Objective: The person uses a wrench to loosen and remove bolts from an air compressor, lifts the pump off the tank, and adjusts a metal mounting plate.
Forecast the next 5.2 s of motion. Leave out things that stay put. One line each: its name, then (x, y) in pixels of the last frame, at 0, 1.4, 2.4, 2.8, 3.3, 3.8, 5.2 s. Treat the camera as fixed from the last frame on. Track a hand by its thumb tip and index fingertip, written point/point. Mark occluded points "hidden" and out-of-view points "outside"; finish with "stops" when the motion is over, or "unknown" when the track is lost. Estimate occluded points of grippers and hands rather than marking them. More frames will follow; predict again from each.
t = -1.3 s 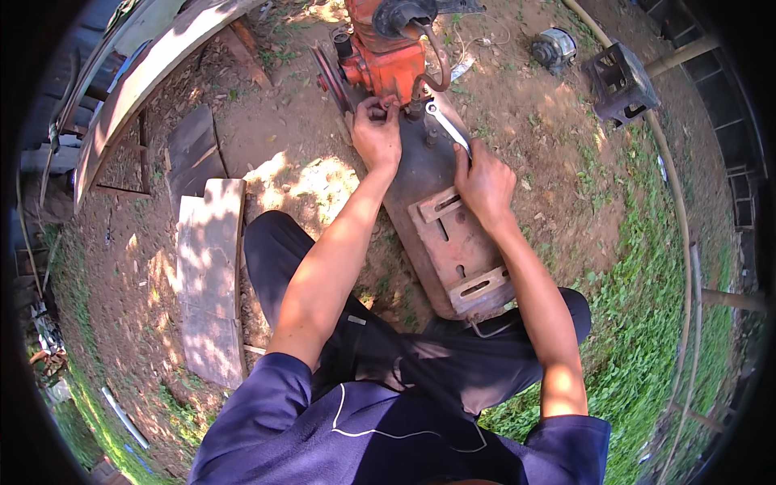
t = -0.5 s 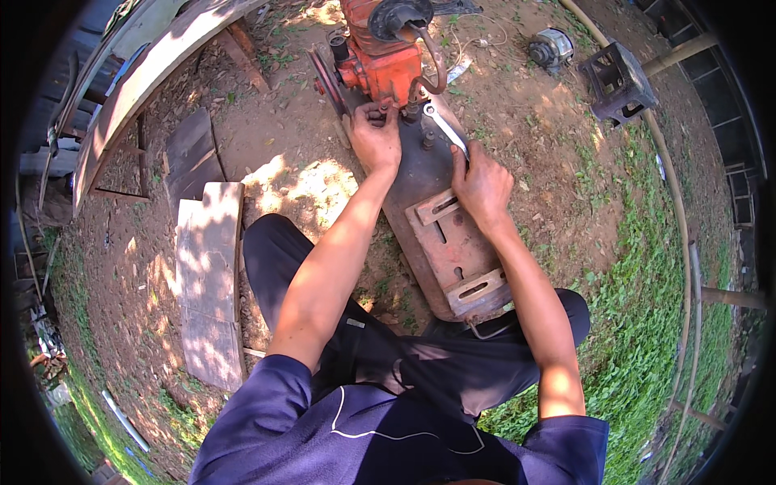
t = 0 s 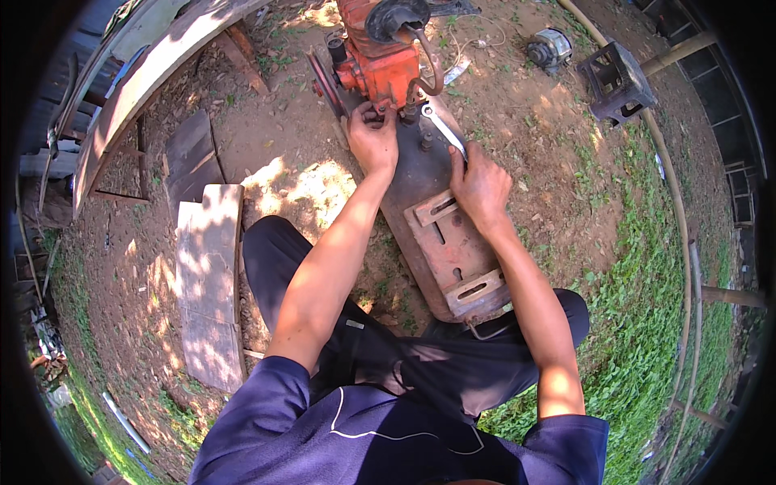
silver combination wrench: (452, 138) (451, 137) (420, 150) (319, 126) (332, 143) (334, 146) (450, 107)
small dark bolt: (376, 116) (376, 116) (314, 96) (243, 55) (227, 10) (228, 15) hidden
left hand: (389, 106)/(375, 107) (387, 110)/(372, 106) (320, 91)/(311, 84) (248, 54)/(246, 53) (230, 11)/(231, 8) (227, 18)/(224, 12) (450, 146)/(403, 132)
right hand: (454, 151)/(469, 158) (454, 150)/(469, 156) (424, 157)/(440, 160) (318, 133)/(336, 139) (327, 149)/(346, 157) (325, 151)/(344, 161) (453, 113)/(456, 113)

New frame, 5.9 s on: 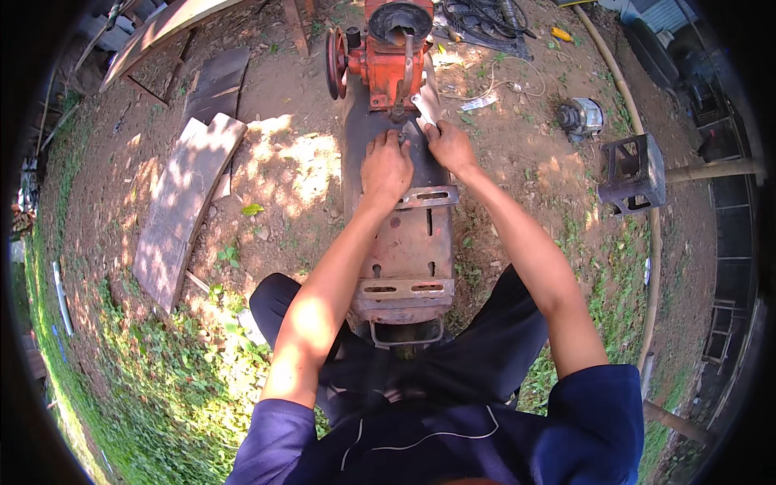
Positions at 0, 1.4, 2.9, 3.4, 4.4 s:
silver combination wrench: (429, 120) (426, 132) (426, 129) (416, 135) (440, 113)
left hand: (406, 144)/(392, 135) (400, 109)/(382, 103) (401, 106)/(381, 108) (399, 105)/(383, 109) (400, 106)/(376, 106)
right hand: (427, 123)/(435, 132) (425, 132)/(427, 150) (422, 133)/(426, 148) (409, 130)/(410, 150) (438, 113)/(454, 122)

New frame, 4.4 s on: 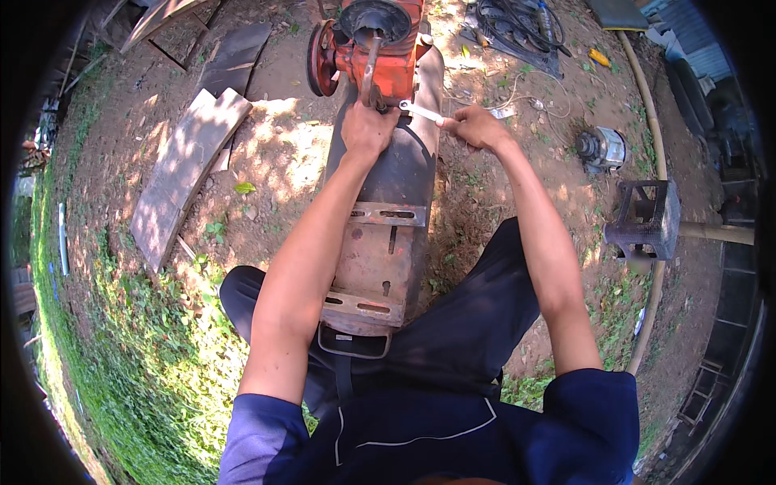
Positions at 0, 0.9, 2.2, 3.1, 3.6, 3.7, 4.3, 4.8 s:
silver combination wrench: (439, 120) (436, 131) (442, 95) (447, 88) (423, 135) (423, 139) (409, 145) (410, 142)
left hand: (396, 108)/(372, 104) (398, 108)/(385, 103) (393, 113)/(373, 103) (389, 113)/(373, 96) (390, 116)/(383, 108) (389, 115)/(383, 106) (383, 126)/(377, 105) (384, 120)/(370, 108)
right hand: (436, 120)/(453, 131) (437, 135)/(445, 140) (443, 97)/(451, 93) (452, 92)/(453, 88) (427, 138)/(435, 149) (421, 141)/(428, 153) (405, 136)/(400, 154) (404, 137)/(401, 157)

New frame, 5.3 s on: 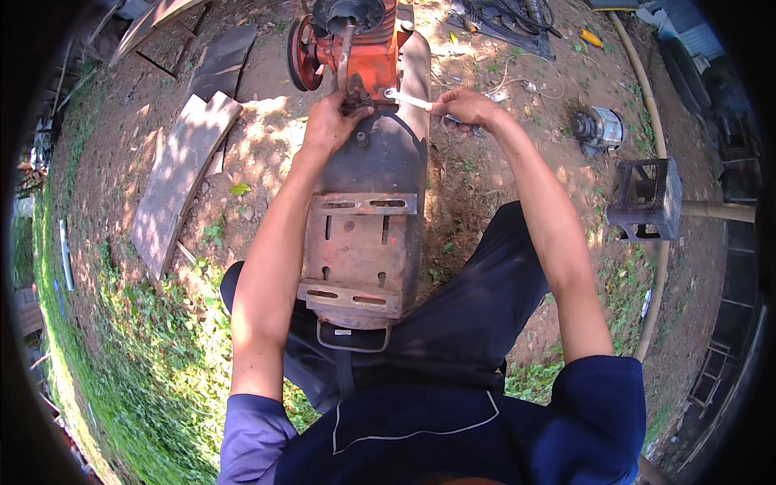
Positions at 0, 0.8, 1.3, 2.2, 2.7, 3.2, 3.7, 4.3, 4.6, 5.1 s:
silver combination wrench: (429, 107) (417, 72) (424, 77) (428, 115) (422, 110) (423, 91) (423, 94) (442, 93) (447, 96) (445, 100)
left hand: (370, 113)/(355, 99) (369, 112)/(353, 101) (370, 111)/(352, 94) (371, 120)/(354, 98) (370, 117)/(352, 97) (367, 111)/(352, 89) (357, 104)/(346, 97) (362, 111)/(346, 97) (342, 107)/(339, 91) (355, 105)/(350, 100)
right hand: (426, 108)/(436, 120) (422, 73)/(426, 63) (428, 76)/(434, 65) (423, 106)/(425, 108) (419, 105)/(412, 104) (422, 84)/(409, 90) (426, 85)/(411, 92) (445, 85)/(429, 90) (450, 87)/(433, 92) (449, 91)/(433, 96)

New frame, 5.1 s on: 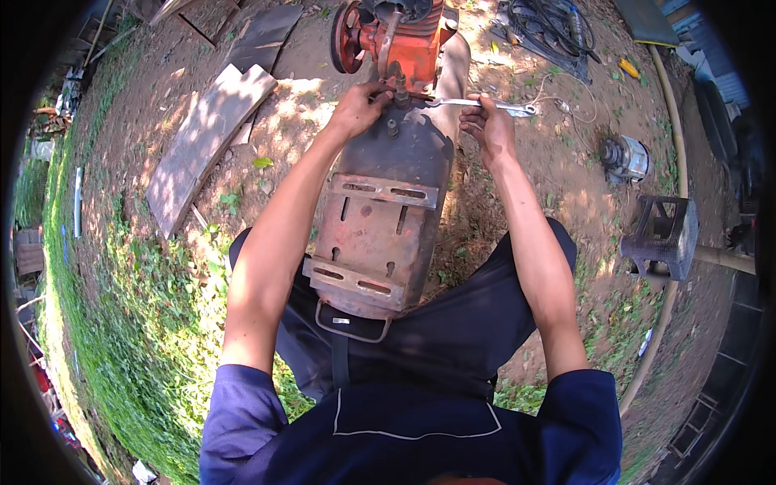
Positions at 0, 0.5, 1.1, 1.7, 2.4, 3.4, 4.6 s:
left hand: (391, 94)/(387, 89) (408, 102)/(394, 88) (408, 102)/(392, 91) (410, 93)/(406, 86) (422, 100)/(419, 92) (419, 92)/(416, 85) (421, 93)/(409, 89)

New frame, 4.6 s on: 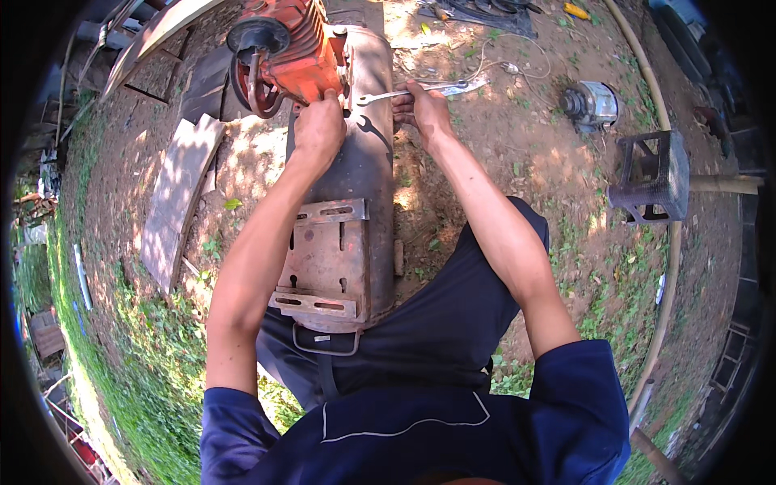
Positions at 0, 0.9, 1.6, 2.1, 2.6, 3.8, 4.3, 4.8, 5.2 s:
silver combination wrench: (415, 91) (411, 105) (403, 111) (409, 109) (367, 114) (374, 3) outside outside outside
small dark bolt: (336, 95) (343, 91) (341, 88) (341, 102) (344, 120) (350, 16) outside outside outside
left hand: (338, 105)/(327, 104) (341, 106)/(333, 107) (338, 102)/(333, 93) (340, 114)/(335, 115) (341, 117)/(343, 119) (388, 87)/(378, 72) outside outside outside/(256, 0)
right hand: (410, 81)/(399, 90) (400, 105)/(400, 102) (394, 113)/(395, 112) (395, 108)/(397, 107) (353, 128)/(351, 114) (354, 11)/(350, 10) outside outside outside

